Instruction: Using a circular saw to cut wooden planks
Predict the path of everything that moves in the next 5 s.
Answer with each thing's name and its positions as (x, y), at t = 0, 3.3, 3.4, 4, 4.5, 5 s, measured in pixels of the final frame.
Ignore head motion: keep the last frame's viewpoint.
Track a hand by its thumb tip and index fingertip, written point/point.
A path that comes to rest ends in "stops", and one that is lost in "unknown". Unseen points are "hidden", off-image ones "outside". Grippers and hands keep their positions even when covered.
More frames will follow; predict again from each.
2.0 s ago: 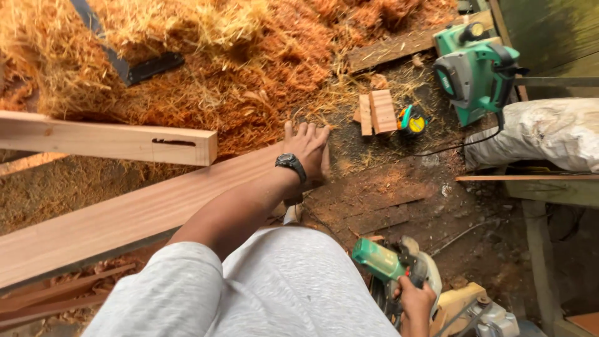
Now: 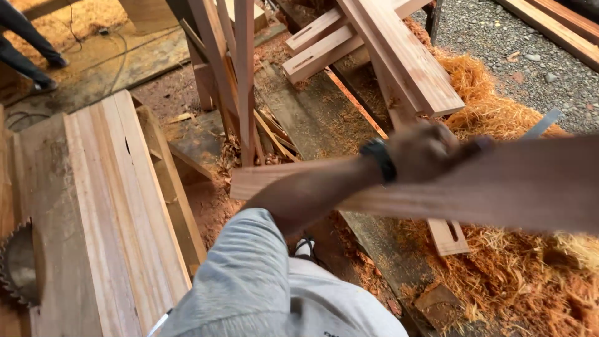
plain wooden plank: (440, 187) (388, 69) stops
wooden plank with dark stains: (398, 51) (375, 45) (372, 43) (387, 122) (375, 149) (369, 183)
left hand: (474, 149)/(455, 157) (395, 82)/(419, 81) (401, 95)/(422, 103) (429, 170)/(453, 188) (395, 243)/(444, 225) (385, 262)/(435, 243)

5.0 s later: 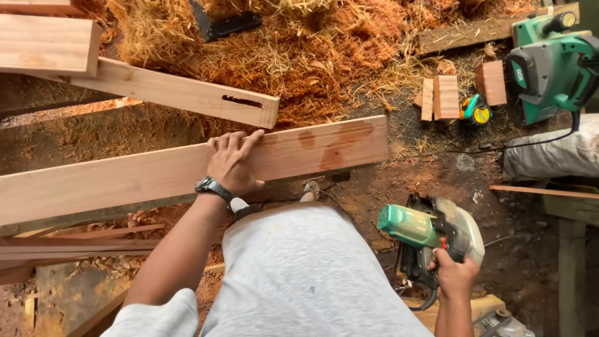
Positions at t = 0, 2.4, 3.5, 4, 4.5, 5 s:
green circular saw: (432, 234) hidden hidden hidden (422, 200) (392, 221)
wooden plank with dark stains: (159, 175) (159, 183) (211, 186) (204, 172) (120, 195) (153, 186)
left hand: (262, 188)/(260, 131) (206, 153)/(188, 151) (263, 156)/(255, 164) (231, 142)/(224, 153) (175, 159)/(157, 176) (236, 154)/(216, 164)

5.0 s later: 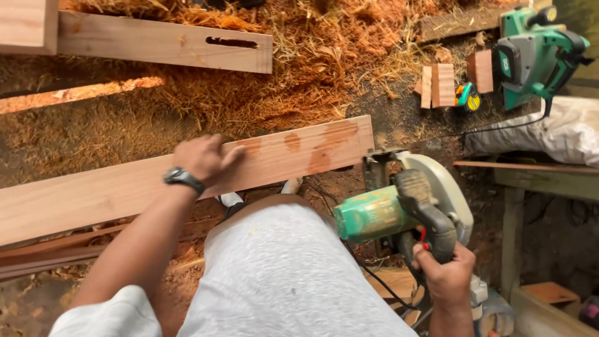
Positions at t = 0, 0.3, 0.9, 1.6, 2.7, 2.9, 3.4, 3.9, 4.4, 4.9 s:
green circular saw: (407, 206) (383, 200) (372, 191) (370, 181) (367, 178) (367, 177) (366, 176) (365, 173) (364, 170) (363, 165)
wooden plank with dark stains: (150, 185) (163, 177) (169, 167) (176, 164) stops
left hand: (242, 145)/(216, 156) (250, 126)/(222, 148) (245, 125)/(219, 141) stops
right hand: (416, 242)/(419, 240) (390, 243)/(391, 237) (375, 232)/(377, 232) (380, 222)/(379, 232) (378, 220)/(378, 222) (377, 219)/(378, 221) (376, 218)/(377, 220) (375, 215)/(375, 220) (374, 211)/(375, 214) (374, 207)/(374, 210)

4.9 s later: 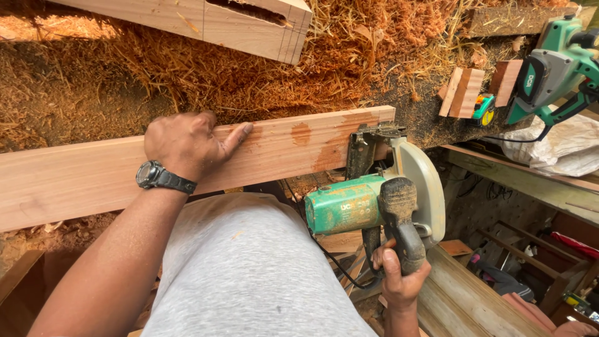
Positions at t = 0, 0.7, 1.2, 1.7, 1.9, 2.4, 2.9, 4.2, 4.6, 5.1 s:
green circular saw: (380, 197) (381, 191) (382, 187) (384, 182) (385, 178) (386, 173) (386, 169) (388, 158) (389, 154) (390, 140)
right hand: (388, 251)/(384, 248) (389, 246)/(386, 243) (391, 242)/(388, 240) (392, 238)/(391, 233) (393, 235)/(392, 229) (396, 230)/(394, 224) (397, 226)/(395, 220) (399, 214)/(397, 210) (400, 211)/(399, 206) (403, 197)/(400, 189)

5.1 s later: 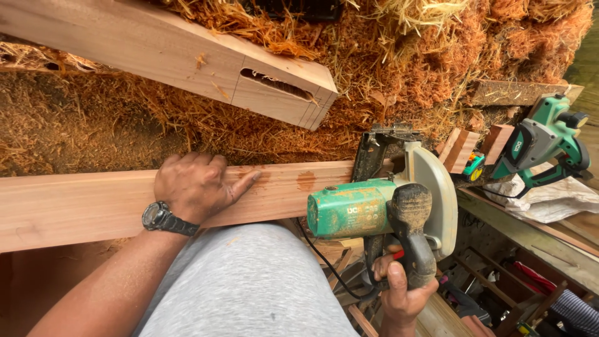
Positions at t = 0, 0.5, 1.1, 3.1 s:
green circular saw: (388, 201) (401, 203) (507, 91) (427, 106)
wooden plank with dark stains: (157, 201) (154, 210) (150, 218) (138, 275)
left hand: (258, 174)/(219, 175) (257, 176)/(217, 177) (259, 174)/(219, 174) (24, 334)/(98, 268)
right hand: (394, 264)/(392, 251) (410, 264)/(406, 277) (492, 126)/(482, 140) (402, 165)/(394, 164)

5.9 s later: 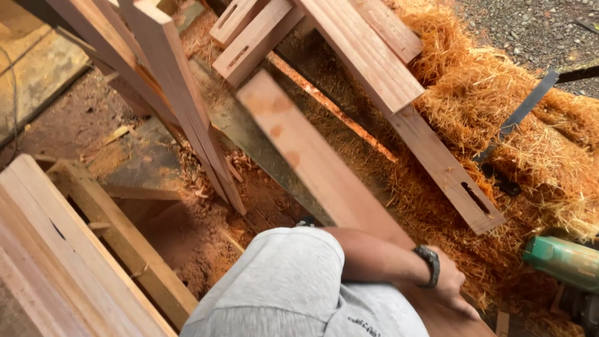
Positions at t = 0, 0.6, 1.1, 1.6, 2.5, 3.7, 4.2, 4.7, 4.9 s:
green circular saw: (571, 271) (571, 271) (571, 271) (571, 271) (571, 271) outside outside outside outside
wooden plank with dark stains: (365, 220) (361, 226) (356, 228) (352, 212) (366, 202) (350, 196) (349, 199) (352, 200) (356, 201)
left hand: (480, 323)/(451, 286) (458, 295)/(424, 264) (441, 296)/(413, 265) (404, 229)/(381, 214) (411, 216)/(373, 208) (412, 216)/(385, 210) stops

